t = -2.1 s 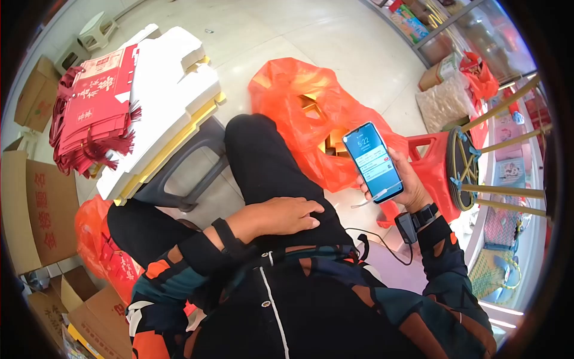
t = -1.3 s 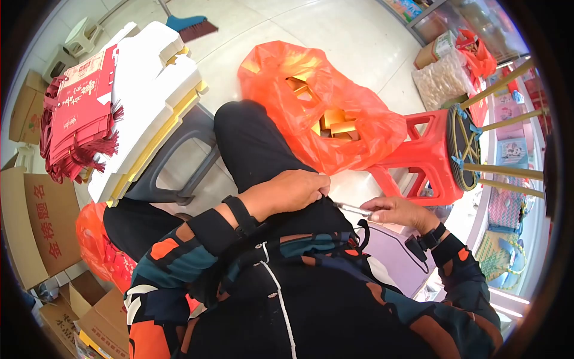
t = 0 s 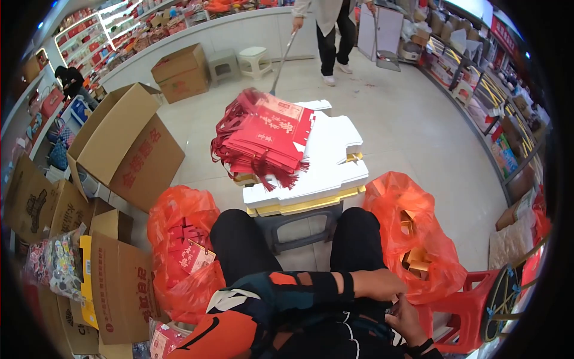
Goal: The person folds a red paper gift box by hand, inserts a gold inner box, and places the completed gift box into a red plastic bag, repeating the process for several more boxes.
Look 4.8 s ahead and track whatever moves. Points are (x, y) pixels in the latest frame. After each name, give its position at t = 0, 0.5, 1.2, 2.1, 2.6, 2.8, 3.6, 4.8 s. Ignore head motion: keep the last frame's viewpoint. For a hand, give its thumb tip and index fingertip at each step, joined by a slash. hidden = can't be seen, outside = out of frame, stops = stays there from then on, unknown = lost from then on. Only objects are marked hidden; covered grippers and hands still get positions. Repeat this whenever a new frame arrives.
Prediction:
red paper gift box with handles: (276, 126) (279, 126) (283, 126) (291, 122) (324, 123) (331, 137) (334, 154) (322, 152)
left hand: (390, 301)/(394, 300) (264, 138)/(245, 127) (269, 134)/(259, 121) (255, 146)/(258, 151) (300, 131)/(288, 130) (362, 133)/(349, 121) (314, 137)/(299, 129) (297, 162)/(281, 133)
right hand: (383, 318)/(397, 294) (403, 212)/(401, 206) (304, 161)/(301, 159) (343, 134)/(339, 124) (356, 151)/(375, 100) (356, 171)/(350, 119) (379, 141)/(366, 140) (372, 147)/(350, 148)

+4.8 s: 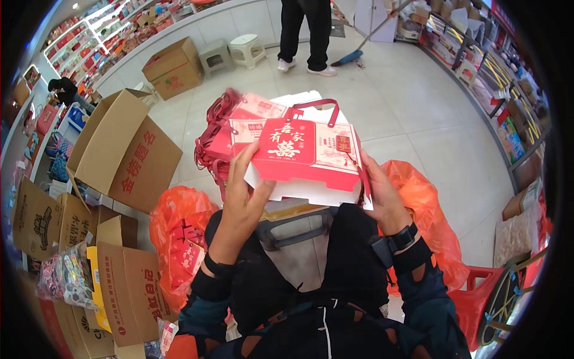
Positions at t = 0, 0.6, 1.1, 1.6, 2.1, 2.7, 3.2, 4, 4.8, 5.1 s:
red paper gift box with handles: (309, 154) (322, 150) (325, 144) (325, 148) (326, 154) (327, 155) (327, 156) stops
left hand: (272, 179)/(255, 145) (260, 126)/(260, 145) (277, 124)/(279, 141) (286, 117)/(279, 114) (291, 136)/(280, 109) (290, 133)/(292, 114) (292, 140)/(301, 123) (293, 135)/(306, 134) (299, 137)/(302, 135) (287, 128)/(293, 109)
right hand: (364, 149)/(340, 151) (386, 138)/(372, 134) (380, 115)/(369, 105) (374, 120)/(359, 116) (358, 133)/(365, 117) (371, 128)/(365, 117) (364, 138)/(355, 121) (359, 138)/(351, 133) (355, 142)/(349, 136) (368, 131)/(353, 125)

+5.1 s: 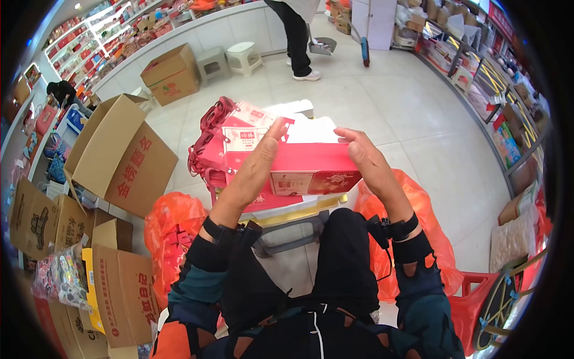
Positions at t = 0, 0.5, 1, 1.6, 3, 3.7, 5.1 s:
red paper gift box with handles: (314, 168) (317, 169) (329, 179) (338, 186) (327, 216) (334, 217) (341, 219)
gold inner box: hidden hidden hidden hidden (412, 252) (420, 236) (401, 210)
left hand: (273, 138)/(280, 118) (281, 137)/(283, 119) (301, 165)/(315, 159) (315, 189)/(332, 192) (302, 201)/(320, 206) (303, 209)/(323, 213) (312, 221)/(318, 208)
right hand: (353, 140)/(340, 134) (334, 178)/(337, 140) (369, 184)/(339, 181) (381, 232)/(369, 237) (423, 249)/(426, 247) (460, 255)/(451, 232) (447, 229)/(439, 206)

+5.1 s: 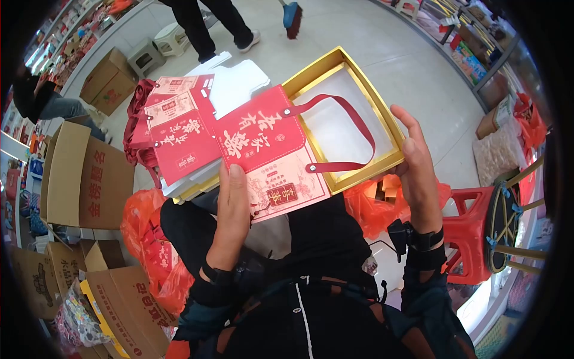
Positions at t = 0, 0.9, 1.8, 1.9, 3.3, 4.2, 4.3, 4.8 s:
red paper gift box with handles: (271, 154) (277, 153) (254, 182) (243, 185) hidden hidden hidden hidden
red paper gift box with handles: (179, 133) (179, 133) (179, 133) (179, 133) (179, 133) (193, 124) (194, 127) (219, 137)
left hand: (233, 165)/(244, 150) (243, 166)/(250, 151) (234, 204)/(209, 173) (225, 209)/(200, 179) (133, 184)/(138, 179) (158, 166)/(164, 168) (161, 168)/(166, 171) (177, 177)/(181, 181)
right hand: (407, 131)/(391, 110) (375, 137)/(378, 119) (330, 162)/(300, 167) (317, 167)/(288, 169) (242, 121)/(240, 118) (248, 125)/(240, 134) (252, 128)/(241, 139) (268, 152)/(254, 167)

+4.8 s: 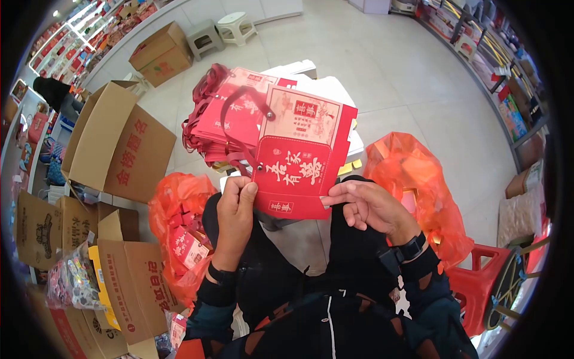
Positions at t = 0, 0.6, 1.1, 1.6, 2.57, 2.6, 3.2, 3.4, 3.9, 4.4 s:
red paper gift box with handles: (300, 153) (306, 162) (322, 177) (314, 203) (322, 250) (322, 248) (327, 242) (325, 246) (337, 257) (342, 252)
left hand: (252, 185)/(253, 189) (256, 193)/(254, 196) (281, 211)/(270, 202) (280, 196)/(271, 186) (318, 274)/(291, 213) (317, 275)/(291, 213) (322, 261)/(295, 210) (312, 246)/(295, 214) (314, 240)/(298, 213) (334, 258)/(310, 213)
right hand: (353, 184)/(333, 193) (351, 207)/(330, 212) (343, 222)/(334, 222) (357, 221)/(348, 224) (348, 264)/(351, 257) (347, 264)/(352, 257) (342, 247)/(349, 236) (342, 232)/(344, 218) (372, 236)/(379, 218) (375, 240)/(373, 223)

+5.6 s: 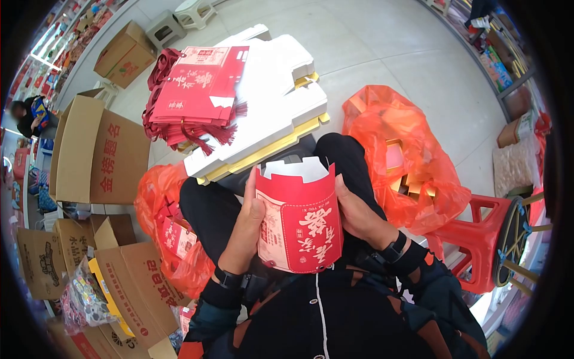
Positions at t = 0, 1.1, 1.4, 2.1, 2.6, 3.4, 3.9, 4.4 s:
red paper gift box with handles: (298, 218) (309, 203) (308, 204) (295, 161) (247, 68) (268, 86) (264, 82) (265, 91)
left hand: (254, 196)/(261, 169) (261, 183)/(253, 167) (261, 188)/(262, 169) (255, 181)/(247, 167) (178, 78)/(177, 70) (220, 88)/(203, 63) (210, 78)/(203, 50) (220, 82)/(214, 55)
right hand: (339, 175)/(306, 178) (344, 192)/(336, 179) (347, 183)/(341, 170) (349, 142)/(338, 129) (311, 51)/(299, 41) (306, 52)/(302, 39) (314, 44)/(303, 35) (301, 54)/(292, 43)

